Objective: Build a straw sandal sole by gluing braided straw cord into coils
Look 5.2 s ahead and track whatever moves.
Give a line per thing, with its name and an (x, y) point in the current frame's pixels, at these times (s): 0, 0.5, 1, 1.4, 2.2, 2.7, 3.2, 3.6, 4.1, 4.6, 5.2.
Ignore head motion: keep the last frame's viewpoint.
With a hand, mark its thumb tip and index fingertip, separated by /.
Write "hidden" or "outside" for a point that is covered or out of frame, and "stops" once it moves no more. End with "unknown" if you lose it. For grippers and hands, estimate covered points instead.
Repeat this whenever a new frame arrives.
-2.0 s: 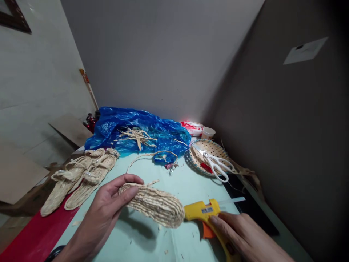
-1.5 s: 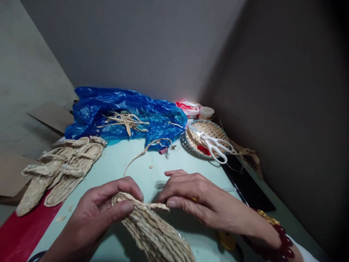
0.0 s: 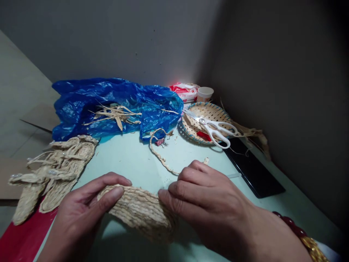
coiled straw sandal sole: (139, 211) (136, 204) (136, 200) (138, 203) (132, 189) (136, 197) (139, 211) (142, 215) (148, 214) (148, 211) (144, 204)
braided straw cord: (165, 164) (167, 162) (165, 159) (167, 158) (160, 157) (156, 162) (159, 165) (162, 166) (167, 169) (182, 161) (175, 160)
left hand: (122, 188)/(122, 186) (122, 182)/(120, 178) (123, 181)/(119, 174) (123, 184)/(118, 175) (118, 174)/(115, 171) (125, 185)/(120, 180) (125, 193)/(134, 188) (136, 195)/(147, 189) (138, 204)/(149, 204) (135, 204)/(145, 207) (141, 194)/(143, 195)
right hand: (183, 192)/(170, 210) (173, 194)/(172, 206) (187, 192)/(162, 191) (182, 188)/(163, 192) (165, 201)/(158, 182) (178, 205)/(160, 185) (177, 224)/(155, 195) (174, 227)/(154, 204) (189, 206)/(165, 205) (183, 204)/(168, 197) (171, 199)/(161, 188)

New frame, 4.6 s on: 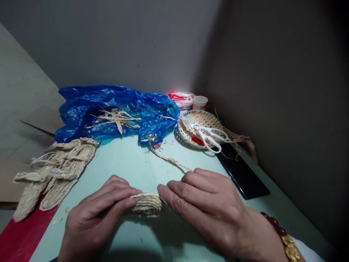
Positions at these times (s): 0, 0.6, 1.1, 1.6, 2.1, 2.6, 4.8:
coiled straw sandal sole: (143, 205) (140, 200) (148, 217) (158, 221) (163, 202) (165, 192) (152, 235)
braided straw cord: (173, 162) (168, 161) (169, 164) (171, 162) (165, 159) (162, 156) (169, 164)
left hand: (131, 200)/(140, 202) (138, 191)/(139, 193) (153, 190)/(155, 190) (162, 184)/(164, 192) (143, 160)/(149, 151) (139, 156)/(136, 171) (110, 212)/(124, 211)
right hand: (173, 197)/(161, 191) (164, 194)/(155, 186) (170, 192)/(163, 195) (175, 187)/(164, 190) (183, 172)/(172, 169) (188, 162)/(180, 156) (177, 187)/(168, 181)

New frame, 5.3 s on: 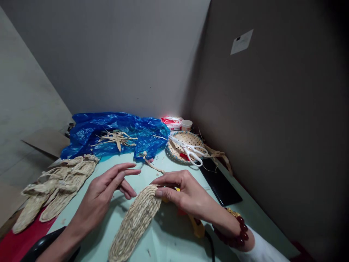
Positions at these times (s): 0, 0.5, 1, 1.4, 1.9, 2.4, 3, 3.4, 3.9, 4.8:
yellow hot glue gun: (187, 213) (187, 213) (187, 213) (187, 213) (187, 213) (187, 213) (173, 212) (168, 205) (160, 194) (156, 171)
coiled straw sandal sole: (135, 222) (133, 207) (118, 208) (128, 204) (138, 211) (127, 205) (97, 184) (100, 190) (106, 202) (123, 207)
braided straw cord: (156, 169) (150, 167) (143, 168) (151, 171) (160, 166) (169, 173) (155, 195) (151, 210) (164, 169) (143, 182)
left hand: (127, 169)/(133, 167) (110, 171)/(100, 192) (94, 167)/(101, 154) (133, 188)/(137, 186) (137, 197)/(143, 197) (129, 185)/(130, 186) (101, 168)/(103, 170) (101, 179)/(107, 177) (110, 187)/(111, 190) (124, 199)/(129, 183)
right hand: (154, 192)/(147, 188) (151, 182)/(148, 180) (141, 184)/(136, 181) (150, 194)/(139, 190) (162, 183)/(153, 186) (181, 187)/(180, 191) (186, 233)/(186, 213) unknown

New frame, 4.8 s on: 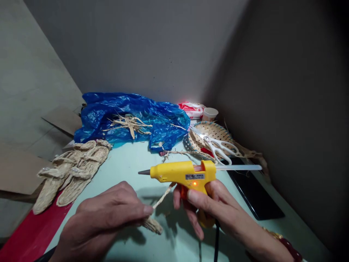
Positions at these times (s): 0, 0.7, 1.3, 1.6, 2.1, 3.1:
yellow hot glue gun: (188, 177) (213, 196) (203, 196) stops
coiled straw sandal sole: (147, 223) (139, 207) (146, 208) stops
braided straw cord: (170, 189) (197, 161) (195, 163) stops
left hand: (147, 211)/(151, 188) (129, 208)/(144, 198) (142, 207)/(153, 199) (145, 209)/(155, 204) (141, 206)/(155, 203) (137, 199)/(157, 201)
right hand: (182, 188)/(175, 208) (218, 216)/(202, 207) (206, 210)/(193, 202) (201, 208)/(194, 216) (205, 216)/(204, 225) (206, 217)/(206, 221)

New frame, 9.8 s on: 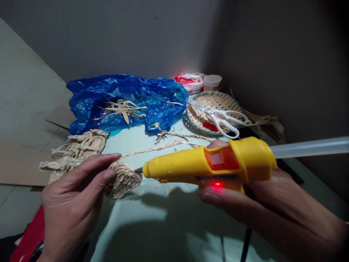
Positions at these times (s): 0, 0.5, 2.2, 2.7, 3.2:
yellow hot glue gun: (213, 164) (213, 165) (223, 169) hidden hidden
coiled straw sandal sole: hidden (127, 183) (122, 187) (119, 186) (119, 185)
right hand: (201, 194)/(185, 176) (198, 187)/(199, 193) (208, 201)/(202, 165) unknown

